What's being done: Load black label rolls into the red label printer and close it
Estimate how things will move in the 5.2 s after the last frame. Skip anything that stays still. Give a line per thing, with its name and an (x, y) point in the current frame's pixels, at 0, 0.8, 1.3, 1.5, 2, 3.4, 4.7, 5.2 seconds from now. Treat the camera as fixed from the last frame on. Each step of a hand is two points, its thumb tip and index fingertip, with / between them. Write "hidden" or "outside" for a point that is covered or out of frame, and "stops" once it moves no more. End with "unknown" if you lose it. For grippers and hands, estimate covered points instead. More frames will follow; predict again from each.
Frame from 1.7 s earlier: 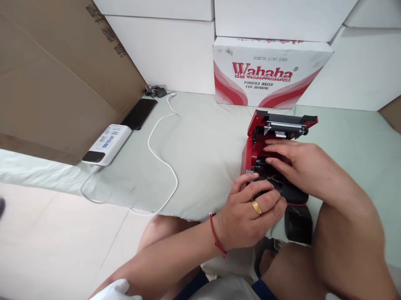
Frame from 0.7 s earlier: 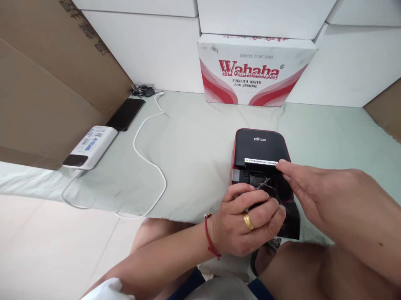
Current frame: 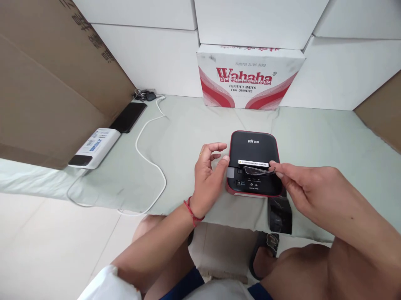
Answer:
red and black label printer: (253, 163) (254, 162) (254, 160) (254, 162) (250, 155) (252, 161) (250, 161) (254, 160)
black label roll: (257, 172) (257, 172) (254, 186) (254, 185) (258, 170) (302, 210) (300, 224) (300, 224)
black label roll: (280, 212) (280, 212) (280, 212) (280, 212) (280, 212) (280, 212) (261, 183) (265, 190)
left hand: (227, 155)/(226, 148) (235, 161)/(220, 128) (234, 173)/(229, 139) (233, 174)/(221, 134) (235, 172)/(232, 146) (225, 171)/(220, 182) (259, 216)/(266, 221) (249, 208)/(263, 205)
right hand: (283, 172)/(267, 168) (279, 172)/(263, 162) (278, 203)/(246, 191) (275, 203)/(245, 193) (257, 159)/(249, 159) (297, 201)/(284, 199) (267, 145)/(257, 131) (272, 178)/(264, 182)

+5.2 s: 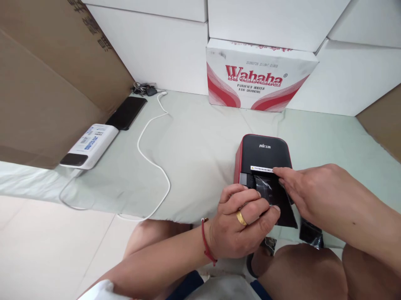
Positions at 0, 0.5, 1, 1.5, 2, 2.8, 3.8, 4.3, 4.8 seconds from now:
black label roll: (311, 233) (311, 233) (311, 233) (311, 233) (311, 233) (311, 233) (311, 208) (311, 201) hidden
black label roll: (276, 196) (273, 195) (272, 195) (272, 195) (267, 199) (265, 180) (279, 208) (287, 224) (287, 224)
left hand: (264, 217)/(278, 214) (252, 214)/(273, 207) (251, 182)/(263, 157) (249, 178)/(260, 169) (247, 177)/(233, 131) (235, 174)/(231, 155) (217, 192)/(214, 191) (219, 188)/(218, 185) (227, 182)/(232, 183)
right hand: (284, 185)/(274, 187) (287, 181)/(273, 177) (293, 178)/(281, 161) (292, 183)/(281, 173) (287, 207)/(271, 198) (269, 162)/(259, 164) unknown

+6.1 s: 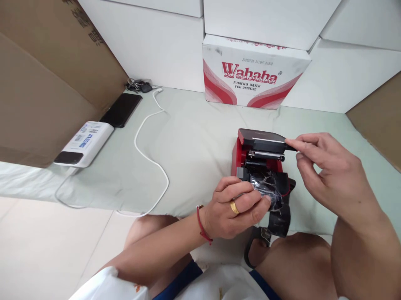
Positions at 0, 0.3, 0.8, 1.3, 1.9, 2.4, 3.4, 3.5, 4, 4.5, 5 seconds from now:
black label roll: (263, 182) (266, 185) (266, 172) (266, 172) (266, 172) (266, 172) (269, 176) (269, 175) (281, 162) (320, 157) (304, 188)
black label roll: (280, 212) (280, 212) (280, 212) (280, 212) (280, 212) (280, 212) (280, 212) (280, 212) (280, 212) (280, 212) (298, 194)
left hand: (261, 204)/(270, 205) (262, 206)/(270, 200) (240, 167)/(252, 156) (240, 167)/(249, 160) (240, 157)/(234, 125) (242, 158)/(237, 125) (239, 174)/(227, 126) (240, 173)/(227, 126) (244, 171)/(242, 137) (244, 171)/(245, 143) (245, 171)/(245, 146)
right hand: (298, 155)/(281, 144) (294, 174)/(277, 171) (297, 180)/(275, 169) (288, 176)/(275, 170) (310, 166)/(292, 166) (302, 165)/(285, 157) (284, 202)/(261, 191) (282, 203)/(260, 190) (327, 149)/(309, 138) (317, 177)/(310, 173) (289, 178)/(289, 175)

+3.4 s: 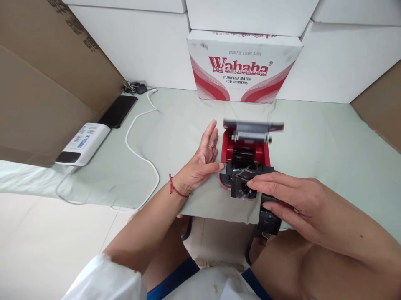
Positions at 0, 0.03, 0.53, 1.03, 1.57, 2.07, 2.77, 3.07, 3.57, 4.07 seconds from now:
red and black label printer: (246, 157) (247, 151) (247, 153) (247, 153) (248, 153) (247, 153) (244, 144) (244, 144) (244, 154) (246, 154)
black label roll: (243, 169) (243, 168) (247, 152) (310, 149) (288, 182) stops
black label roll: (270, 215) (270, 215) (270, 215) (270, 215) (283, 190) (267, 177) (243, 157) (242, 164) (246, 170) (255, 173)
left hand: (225, 169)/(214, 121) (226, 169)/(214, 121) (229, 166)/(228, 132) (229, 167)/(230, 137) (229, 166)/(231, 141) (228, 165)/(230, 142) (243, 203)/(257, 194) (241, 194)/(251, 205) (244, 189)/(253, 197) (227, 193)/(239, 178)
right hand: (269, 198)/(243, 186) (267, 198)/(242, 185) (306, 137)/(290, 128) (313, 171)/(307, 168) (283, 174)/(285, 170) unknown

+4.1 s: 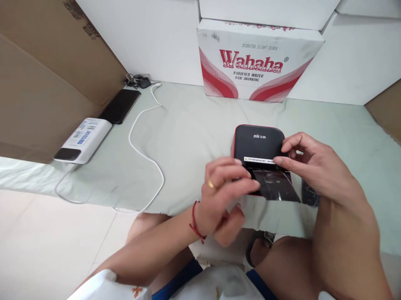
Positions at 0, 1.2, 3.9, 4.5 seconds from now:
black label roll: (310, 193) (310, 193) (312, 164) (296, 191)
left hand: (242, 201)/(258, 187) (242, 170)/(239, 132) (240, 171)/(239, 147) (238, 171)/(236, 150)
right hand: (270, 157)/(282, 154) (286, 161)/(285, 144) (317, 155)/(314, 152) (292, 172)/(280, 160)

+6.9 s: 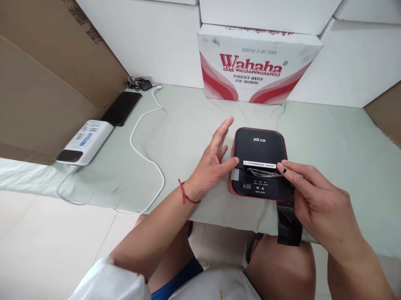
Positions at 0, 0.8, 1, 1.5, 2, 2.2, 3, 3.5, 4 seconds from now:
black label roll: (263, 173) (263, 173) (263, 173) (263, 173) (263, 173) (263, 173) (259, 183) (266, 155) (269, 153)
left hand: (244, 159)/(233, 120) (237, 166)/(236, 137) (233, 172)/(235, 135) (235, 152)/(250, 163) (232, 164)/(253, 164) (234, 161)/(253, 166) (238, 176)/(228, 123) (238, 175)/(240, 136) (234, 165)/(240, 138)
right hand: (297, 182)/(274, 168) (295, 182)/(278, 164) (311, 173)/(286, 150) (304, 182)/(275, 171) (300, 182)/(276, 173) (303, 176)/(276, 172) (280, 184)/(262, 185) (283, 167)/(274, 168) (307, 158)/(318, 137)

